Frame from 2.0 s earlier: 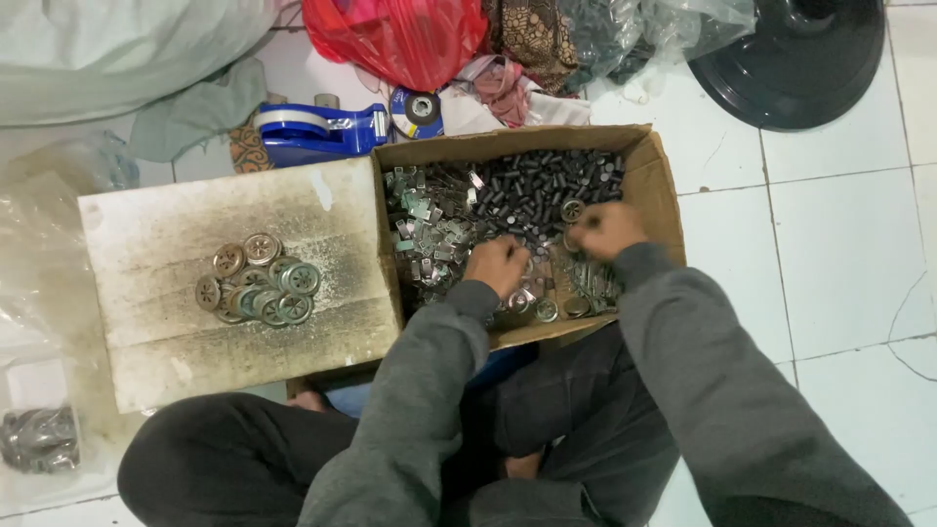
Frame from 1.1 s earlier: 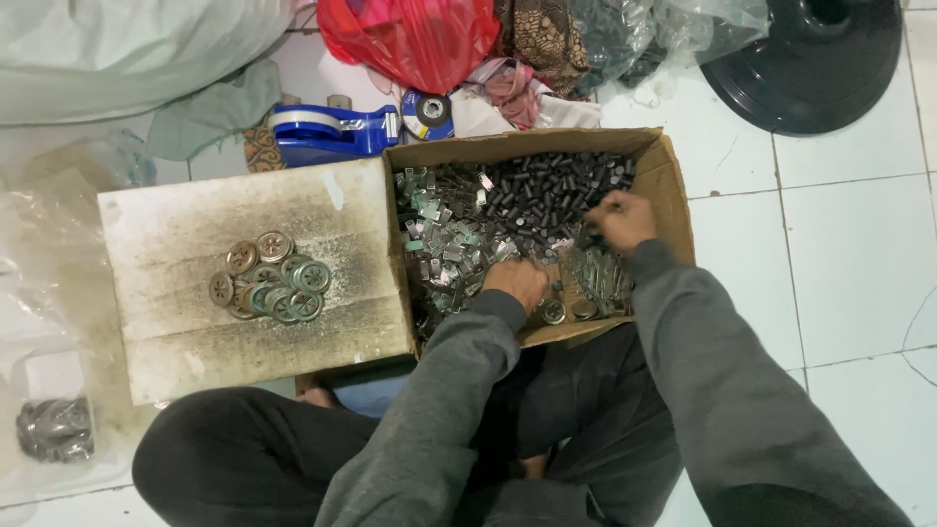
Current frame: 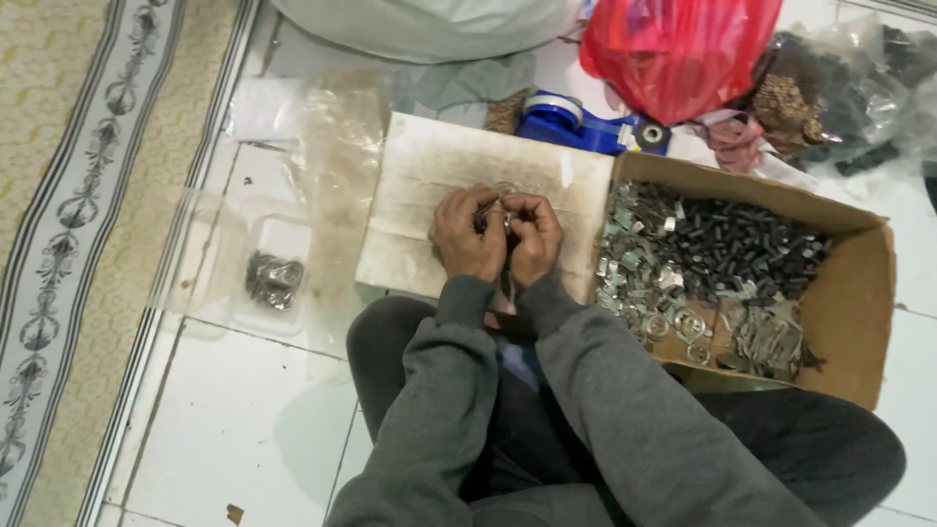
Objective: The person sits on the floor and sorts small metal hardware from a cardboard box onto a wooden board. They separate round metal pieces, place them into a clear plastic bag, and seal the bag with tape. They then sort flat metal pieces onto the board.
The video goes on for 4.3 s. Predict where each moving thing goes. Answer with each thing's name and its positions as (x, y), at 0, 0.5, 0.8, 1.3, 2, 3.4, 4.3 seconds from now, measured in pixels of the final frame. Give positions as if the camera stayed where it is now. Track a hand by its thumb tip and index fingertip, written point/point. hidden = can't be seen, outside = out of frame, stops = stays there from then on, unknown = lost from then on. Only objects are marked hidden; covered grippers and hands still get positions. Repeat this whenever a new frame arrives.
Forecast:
handful of round metal discs: hidden hidden hidden (689, 314) (700, 320) hidden (710, 298)
left hand: (497, 207)/(495, 198) (485, 201)/(474, 171) (471, 190)/(461, 180) (661, 321)/(654, 320) (687, 317)/(678, 317) (672, 338)/(663, 336) (712, 291)/(689, 296)
right hand: (512, 225)/(507, 205) (480, 235)/(477, 188) (474, 230)/(484, 191) (705, 295)/(702, 286) (716, 311)/(702, 302) (721, 340)/(745, 352) (741, 290)/(729, 287)

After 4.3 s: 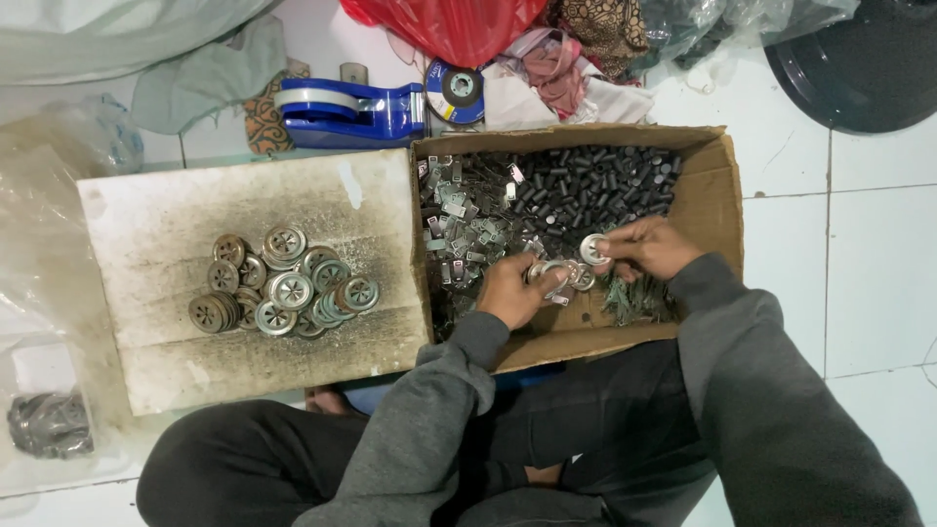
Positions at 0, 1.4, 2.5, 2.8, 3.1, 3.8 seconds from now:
pile of round metal discs: (283, 285) (284, 265) (282, 285) stops
few round metal discs: hidden (535, 313) (579, 278) (580, 277) (581, 275) (567, 228)
left hand: (563, 269)/(546, 275) (256, 266)/(205, 245) (564, 289)/(558, 280) (562, 269)/(558, 273) (557, 264)/(553, 256) (558, 233)/(559, 215)
right hand: (597, 250)/(588, 245) (323, 330)/(267, 252) (614, 265)/(607, 261) (589, 274)/(597, 262) (584, 271)/(584, 254) (565, 239)/(556, 210)

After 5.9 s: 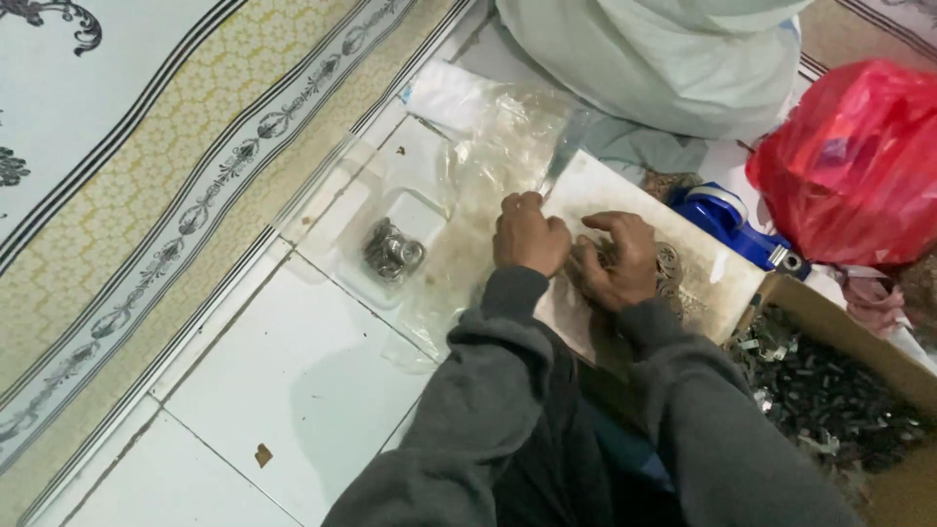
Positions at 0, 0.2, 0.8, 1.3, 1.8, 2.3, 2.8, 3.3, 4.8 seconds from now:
clear plastic bag: (490, 234) (486, 226) (499, 198) (529, 219) (596, 259) (624, 285) (614, 275) (625, 283) (600, 271)
left hand: (553, 221)/(539, 199) (470, 233)/(464, 210) (496, 217)/(485, 189) (498, 159)/(494, 162) (547, 205)/(536, 204) (681, 386)/(648, 271) (623, 288)/(623, 301) (636, 280)/(628, 282) (614, 307)/(606, 304)
right hand: (584, 240)/(587, 221) (496, 223)/(502, 203) (535, 174)/(540, 139) (556, 233)/(555, 227) (663, 291)/(665, 292) (653, 299)/(658, 306) (622, 297)/(629, 292) (637, 290)/(679, 271) (605, 298)/(622, 303)

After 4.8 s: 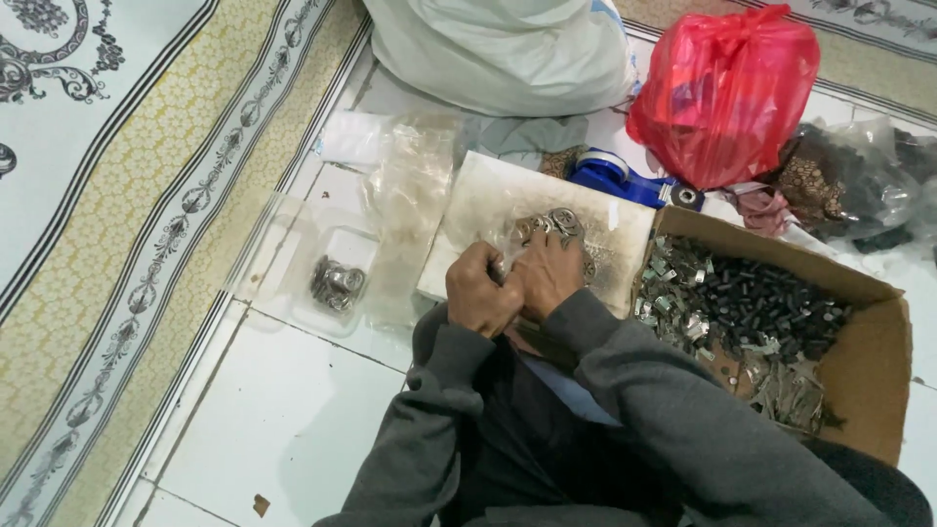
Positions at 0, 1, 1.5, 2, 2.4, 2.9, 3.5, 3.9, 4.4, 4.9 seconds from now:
clear plastic bag: (498, 246) (509, 247) (484, 226) (490, 221) (493, 220) (487, 225) (490, 221) (492, 219) (500, 214) (545, 201)
pile of round metal discs: (556, 234) (556, 234) (557, 235) (597, 184) stops
left hand: (507, 270)/(499, 269) (501, 262)/(509, 224) (522, 253)/(529, 221) (545, 251)/(549, 215) (551, 254)/(555, 221) (555, 260)/(552, 222) (558, 258)/(559, 214) (562, 260)/(563, 209) (545, 254)/(560, 216) (514, 209)/(525, 167)
right hand: (520, 271)/(536, 271) (526, 247)/(530, 219) (528, 266)/(540, 221) (602, 210)/(588, 232) (668, 200)/(631, 206) (584, 212)/(577, 214) (574, 228)/(573, 190) (565, 234)/(587, 186) (562, 247)/(571, 238) (592, 202)/(594, 187)

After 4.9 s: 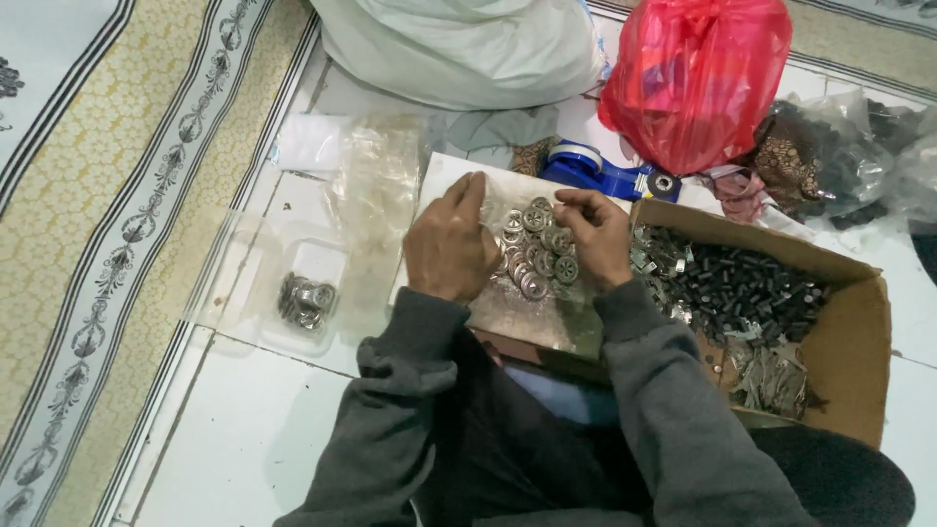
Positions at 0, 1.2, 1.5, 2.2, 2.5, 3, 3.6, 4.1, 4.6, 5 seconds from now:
clear plastic bag: (505, 212) (462, 232) (460, 233) (457, 232) (455, 233) (454, 232) (454, 230) (459, 228) (489, 221) (439, 195)
left hand: (470, 226)/(478, 180) (529, 250)/(542, 203) (528, 257)/(542, 208) (520, 257)/(531, 196) (522, 260)/(528, 197) (517, 250)/(518, 190) (517, 261)/(528, 194) (513, 245)/(510, 190) (465, 232)/(477, 213) (388, 210)/(416, 154)
right hand: (556, 208)/(558, 192) (617, 193)/(595, 208) (608, 200)/(587, 207) (600, 190)/(574, 191) (582, 212)/(553, 193) (541, 225)/(545, 202) (530, 250)/(534, 180) (513, 245)/(525, 225) (516, 207)/(509, 212) (543, 232)/(548, 188)

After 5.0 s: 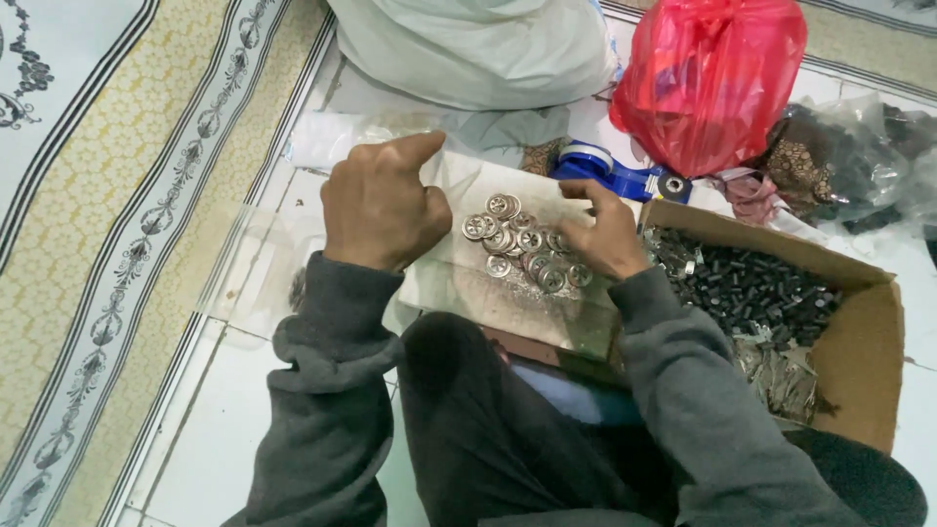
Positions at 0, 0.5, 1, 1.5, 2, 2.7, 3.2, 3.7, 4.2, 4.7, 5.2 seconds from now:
clear plastic bag: (457, 187) (542, 234) (466, 236) (468, 235) (468, 234) (469, 235) (471, 236) (534, 206) (477, 206) (500, 201) (452, 231)
pile of round metal discs: (524, 246) (524, 246) (524, 246) (524, 246) (524, 246) (524, 246) (524, 246) (524, 246) (491, 261) (514, 250) (565, 242)
left hand: (406, 201)/(436, 146) (535, 227)/(563, 190) (552, 238)/(573, 194) (552, 240)/(572, 192) (557, 247)/(577, 194) (562, 250)/(571, 188) (559, 250)/(565, 192) (506, 218)/(523, 167) (445, 212)/(462, 162) (475, 217)/(493, 169) (518, 234)/(534, 179)
right hand: (557, 228)/(563, 185) (534, 261)/(543, 263) (606, 206)/(577, 228) (637, 202)/(592, 206) (718, 182)/(667, 192) (633, 205)/(605, 180) (619, 245)/(585, 208) (557, 206)/(571, 168) (455, 281)/(460, 214) (518, 227)/(509, 219) (598, 187)/(565, 191)

